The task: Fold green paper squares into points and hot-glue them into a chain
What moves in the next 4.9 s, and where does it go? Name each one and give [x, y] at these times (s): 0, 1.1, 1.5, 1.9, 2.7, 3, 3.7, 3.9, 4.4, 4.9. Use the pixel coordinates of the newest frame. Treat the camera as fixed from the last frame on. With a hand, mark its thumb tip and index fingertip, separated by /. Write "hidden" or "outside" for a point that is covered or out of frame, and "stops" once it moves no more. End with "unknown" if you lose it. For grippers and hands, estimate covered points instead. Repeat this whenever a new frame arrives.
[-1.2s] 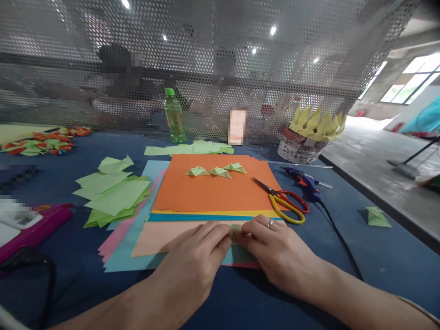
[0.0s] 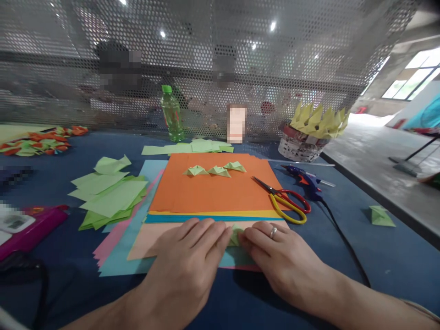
folded green paper point: [234, 237] [240, 238] [233, 236] [241, 237] [236, 232] [224, 217] [204, 201] [204, 205] [209, 216] [208, 217]
blue hot glue gun: [307, 180] [307, 180] [307, 180] [307, 180] [302, 175] [300, 173] [272, 182] [274, 193] [269, 203] [268, 207]
left hand: [218, 249]/[233, 234] [236, 258]/[232, 238] [230, 250]/[232, 237] [236, 230]/[228, 232] [235, 236]/[229, 228] [226, 223]/[220, 221] [209, 208]/[209, 206] [207, 210]/[211, 211] [210, 222]/[215, 217] [208, 224]/[216, 219]
right hand: [253, 252]/[247, 255] [264, 236]/[255, 246] [250, 229]/[246, 230] [265, 206]/[262, 210] [305, 182]/[309, 179] [299, 178]/[300, 177] [261, 201]/[276, 201] [262, 212]/[281, 218] [261, 217]/[280, 229] [260, 219]/[264, 218]

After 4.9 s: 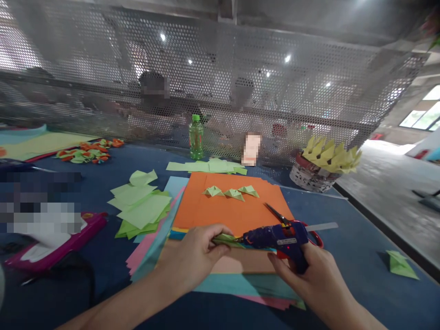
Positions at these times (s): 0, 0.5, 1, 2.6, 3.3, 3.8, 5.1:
blue hot glue gun: [283, 239] [282, 239] [282, 240] [281, 247] stops
left hand: [226, 248]/[233, 243] [229, 246]/[232, 246] [226, 239]/[231, 240] stops
right hand: [275, 251]/[279, 249] [278, 250]/[281, 249] [284, 248]/[291, 258] [288, 255]/[290, 265] [289, 258]/[290, 268] [291, 259]/[291, 274] [291, 255]/[279, 253]

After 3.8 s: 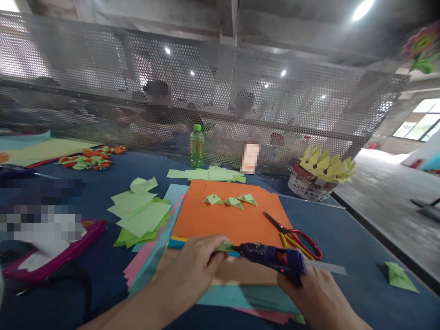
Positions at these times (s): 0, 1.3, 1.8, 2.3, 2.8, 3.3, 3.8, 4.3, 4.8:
left hand: [221, 251]/[232, 256] [222, 249]/[231, 254] [217, 245]/[228, 245] [211, 248]/[229, 242] [207, 248]/[227, 243] [217, 250]/[230, 249] [219, 250]/[230, 250] [213, 243]/[225, 242] [217, 244]/[227, 244]
right hand: [290, 269]/[290, 285] [290, 266]/[278, 263] [290, 266]/[279, 263] unknown

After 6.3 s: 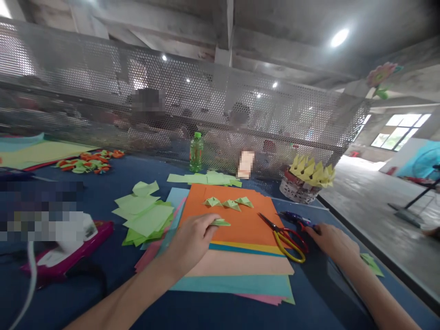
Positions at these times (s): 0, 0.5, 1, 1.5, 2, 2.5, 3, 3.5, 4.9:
folded green paper point: [220, 223] [197, 198] [198, 199] [205, 208] [224, 234] [228, 240] [228, 243] hidden [226, 244]
folded green paper point: [213, 202] [211, 203] [213, 207] [234, 207] [254, 240] [251, 247] stops
left hand: [216, 224]/[222, 225] [196, 202]/[201, 201] [196, 203]/[202, 201] [205, 211]/[210, 213] [224, 237]/[229, 240] [227, 242]/[232, 248] [230, 246]/[235, 250] unknown
right hand: [308, 224]/[315, 235] [215, 200]/[217, 193] [211, 207]/[212, 200] [228, 213]/[230, 210] [246, 243]/[251, 239] [250, 252]/[247, 245] [246, 258]/[243, 244] [254, 255]/[250, 246] [248, 249]/[244, 247]

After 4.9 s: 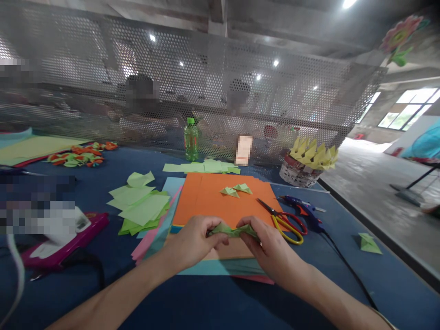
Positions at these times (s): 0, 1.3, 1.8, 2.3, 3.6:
folded green paper point: [221, 229] [223, 231] [220, 236] [217, 230] [213, 223]
folded green paper point: [246, 231] [247, 232] [247, 237] [243, 228] [237, 223]
left hand: [226, 237]/[226, 243] [231, 237]/[228, 244] [233, 243]/[229, 251] [235, 234]/[227, 242] [230, 227]/[223, 235]
right hand: [244, 234]/[239, 232] [240, 235]/[243, 215] [239, 242]/[242, 224] [238, 233]/[242, 213] [247, 219]/[242, 228]

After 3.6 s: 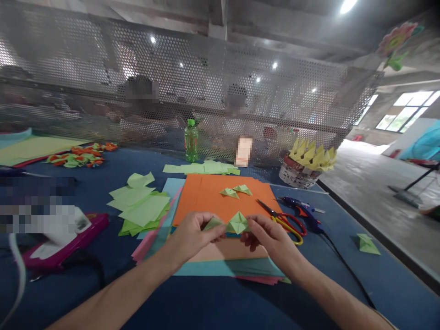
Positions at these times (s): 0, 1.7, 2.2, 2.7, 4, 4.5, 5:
folded green paper point: [238, 224] hidden hidden hidden [224, 222] stops
blue hot glue gun: [303, 210] [301, 206] [303, 203] [307, 192] [275, 222] [274, 226] [272, 229]
right hand: [247, 219]/[242, 228] [301, 211]/[317, 223] [305, 205]/[306, 208] [293, 205]/[299, 206] [269, 239]/[269, 241] [268, 241]/[265, 238] [266, 243]/[269, 242]

